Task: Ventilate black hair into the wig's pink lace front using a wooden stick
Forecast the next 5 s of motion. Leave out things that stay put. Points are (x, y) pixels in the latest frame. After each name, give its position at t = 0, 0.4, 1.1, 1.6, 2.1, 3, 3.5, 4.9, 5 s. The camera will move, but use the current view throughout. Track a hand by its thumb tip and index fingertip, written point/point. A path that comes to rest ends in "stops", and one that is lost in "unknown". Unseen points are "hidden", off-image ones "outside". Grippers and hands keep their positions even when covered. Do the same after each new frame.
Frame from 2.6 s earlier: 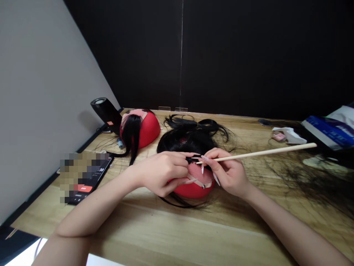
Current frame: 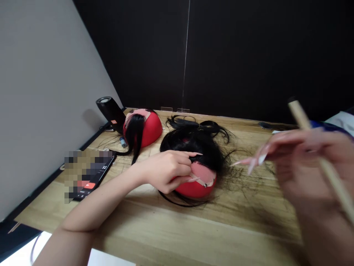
long wooden stick: (326, 167) (228, 197) (247, 190) (266, 173) (265, 161) (268, 164) (269, 163) (276, 172) (276, 169)
right hand: (297, 144)/(280, 143) (210, 178)/(204, 180) (230, 167)/(207, 147) (207, 162)/(206, 166) (208, 160)/(207, 168) (208, 160)/(204, 166) stops

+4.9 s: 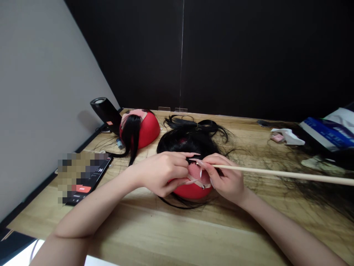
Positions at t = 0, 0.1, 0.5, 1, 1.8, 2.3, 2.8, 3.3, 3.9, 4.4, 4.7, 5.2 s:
long wooden stick: (275, 173) (275, 170) (267, 162) (268, 163) (265, 160) (254, 148) (252, 148) (253, 147) (240, 144) (239, 145) (240, 145) (241, 148)
thin lock of black hair: (175, 205) (175, 205) (174, 205) (175, 205) (174, 206) (174, 205) (174, 204) (177, 206) (189, 208) hidden hidden hidden
left hand: (191, 181)/(185, 186) (191, 181)/(184, 186) (192, 183)/(185, 187) (192, 182)/(187, 186) (192, 182)/(185, 187) (191, 183)/(184, 187) (195, 170)/(187, 174) (199, 165)/(196, 166) (198, 180)/(194, 179) (213, 210)/(196, 211) stops
right hand: (204, 162)/(200, 167) (205, 162)/(201, 166) (206, 160)/(201, 167) (205, 160)/(200, 166) (206, 160)/(202, 169) (205, 156)/(201, 161) (214, 153)/(208, 162) (213, 153)/(211, 163) (214, 147)/(210, 157) (213, 150)/(208, 157) stops

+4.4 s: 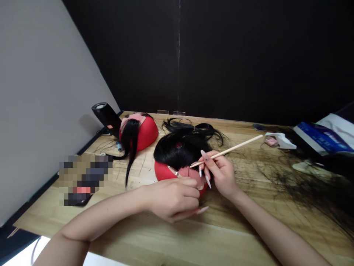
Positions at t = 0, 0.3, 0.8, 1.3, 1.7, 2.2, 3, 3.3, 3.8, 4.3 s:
left hand: (202, 210)/(187, 212) (202, 212)/(187, 213) (201, 212)/(187, 213) (199, 211)/(186, 213) (198, 212)/(185, 213) (200, 214)/(187, 214) (201, 238)/(186, 233) (200, 236)/(183, 235) (198, 233)/(181, 233) (199, 232)/(182, 231)

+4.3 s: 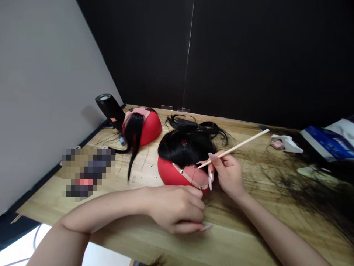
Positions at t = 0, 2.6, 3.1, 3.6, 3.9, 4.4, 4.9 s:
long wooden stick: (233, 149) (306, 141) (332, 135) (296, 213) (220, 214) (290, 174) (289, 160)
thin lock of black hair: hidden hidden (180, 215) (187, 179) (182, 177) (230, 176) (207, 207)
left hand: (205, 232)/(187, 230) (206, 231)/(191, 221) (205, 224)/(194, 232) (194, 169)/(185, 189) (191, 176)/(186, 189) outside outside
right hand: (209, 153)/(211, 164) (274, 127)/(274, 138) (298, 122)/(303, 117) (223, 180)/(219, 163) (204, 185)/(189, 182) (253, 151)/(242, 148) (280, 150)/(284, 148)

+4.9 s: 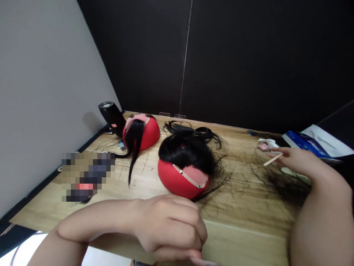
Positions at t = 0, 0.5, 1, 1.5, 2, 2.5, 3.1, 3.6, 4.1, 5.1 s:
long wooden stick: (273, 160) (267, 178) (234, 169) (242, 159) (244, 157) (246, 160) (247, 162) (245, 160) (242, 155) (229, 145)
thin lock of black hair: (206, 194) (211, 196) (210, 194) (207, 194) (206, 193) (205, 192) (205, 192) (205, 192) (205, 192) (181, 204)
left hand: (202, 260)/(193, 265) (206, 230)/(195, 231) (205, 216)/(194, 214) (197, 201)/(185, 202) (197, 201)/(183, 201) (196, 201)/(183, 201) (196, 202)/(183, 202) (197, 202)/(183, 202) (196, 202)/(183, 203) (195, 175)/(189, 180)
right hand: (265, 152)/(269, 150) (235, 163)/(203, 163) (199, 162)/(194, 165) (200, 161)/(197, 166) (200, 160)/(196, 165) (198, 162)/(195, 167) (199, 163)/(195, 167) (199, 162)/(195, 166) (199, 160)/(194, 164) (203, 154)/(200, 161)

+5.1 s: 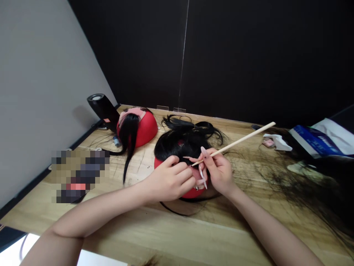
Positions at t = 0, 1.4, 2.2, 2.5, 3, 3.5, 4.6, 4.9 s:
long wooden stick: (233, 144) (228, 141) (225, 142) (225, 142) (226, 143) (229, 145) stops
thin lock of black hair: (176, 211) (178, 216) (192, 173) (191, 174) (191, 172) (191, 173) (192, 174) (191, 177)
left hand: (193, 178)/(187, 183) (193, 169)/(190, 171) (207, 206)/(195, 209) (209, 208)/(197, 214) (209, 206)/(196, 212) (209, 206)/(199, 214) (213, 207)/(199, 211) (212, 216)/(195, 213)

